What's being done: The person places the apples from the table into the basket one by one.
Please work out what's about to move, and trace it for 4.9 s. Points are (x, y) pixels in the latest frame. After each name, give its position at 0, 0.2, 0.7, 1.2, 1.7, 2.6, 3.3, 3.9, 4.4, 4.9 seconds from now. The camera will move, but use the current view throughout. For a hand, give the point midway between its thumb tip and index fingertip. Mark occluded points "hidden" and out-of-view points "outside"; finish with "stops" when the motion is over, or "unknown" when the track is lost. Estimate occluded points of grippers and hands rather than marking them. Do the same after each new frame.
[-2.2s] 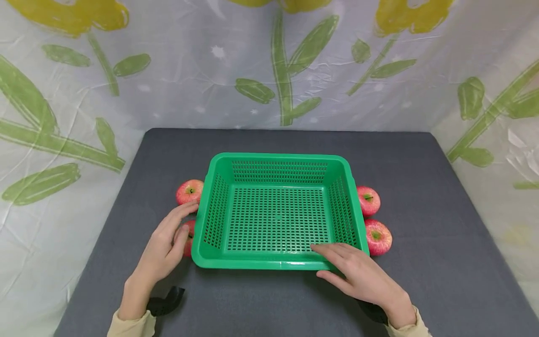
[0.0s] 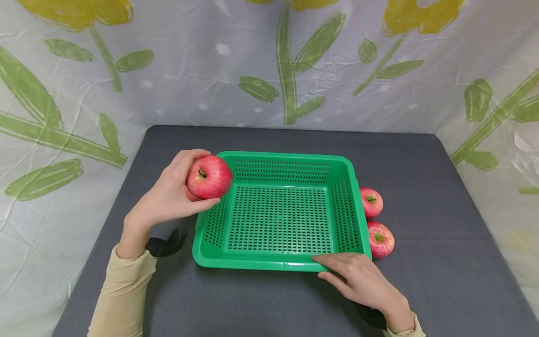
red apple: (210, 178) (235, 179) (262, 186) (260, 191) (256, 192) stops
red-yellow apple: (192, 192) (192, 192) (192, 192) (192, 192) (192, 192) (192, 192) (192, 192) (192, 192) (192, 192) (175, 188)
left hand: (210, 180) (236, 182) (261, 189) (259, 193) (255, 195) (256, 188) (184, 178) (191, 191) (193, 194) (178, 190)

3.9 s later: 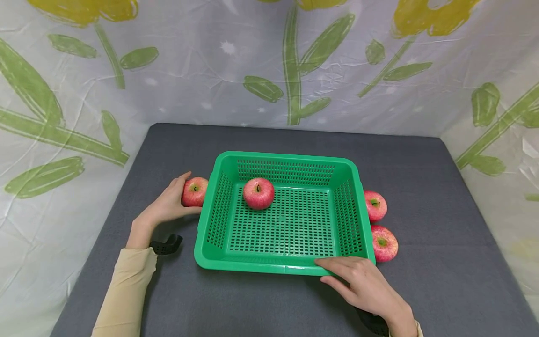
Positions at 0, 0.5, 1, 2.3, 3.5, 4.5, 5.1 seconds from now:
red-yellow apple: (195, 192) (194, 192) (178, 188) (299, 189) (298, 195) stops
left hand: (194, 191) (195, 193) (181, 190) (297, 192) (296, 195) (245, 175) (201, 197)

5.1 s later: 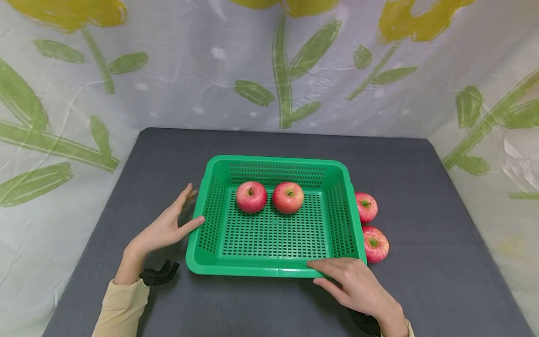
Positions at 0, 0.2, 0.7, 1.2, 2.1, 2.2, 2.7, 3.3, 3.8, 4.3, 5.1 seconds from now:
speckled red apple: (374, 244) (374, 244) (374, 244) (374, 244) (373, 242) (372, 242) (390, 235) (337, 212) (274, 219) (246, 239) (242, 243)
right hand: (305, 273) (305, 273) (335, 250) (366, 238) (360, 239) (359, 240) (380, 231) (326, 214) (263, 223) (238, 242) (235, 244)

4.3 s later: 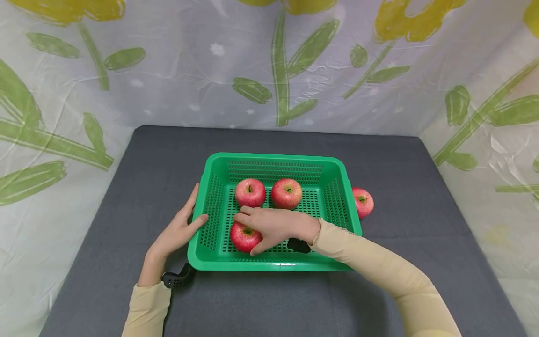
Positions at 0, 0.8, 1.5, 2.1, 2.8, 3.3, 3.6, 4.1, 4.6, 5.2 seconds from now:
red apple: (361, 203) (361, 203) (361, 203) (361, 203) (361, 201) (366, 198) (379, 185) (344, 184) (298, 210) (286, 226)
right hand: (238, 239) (235, 241) (264, 204) (353, 192) (350, 199) (356, 197) (373, 185) (336, 185) (288, 214) (278, 229)

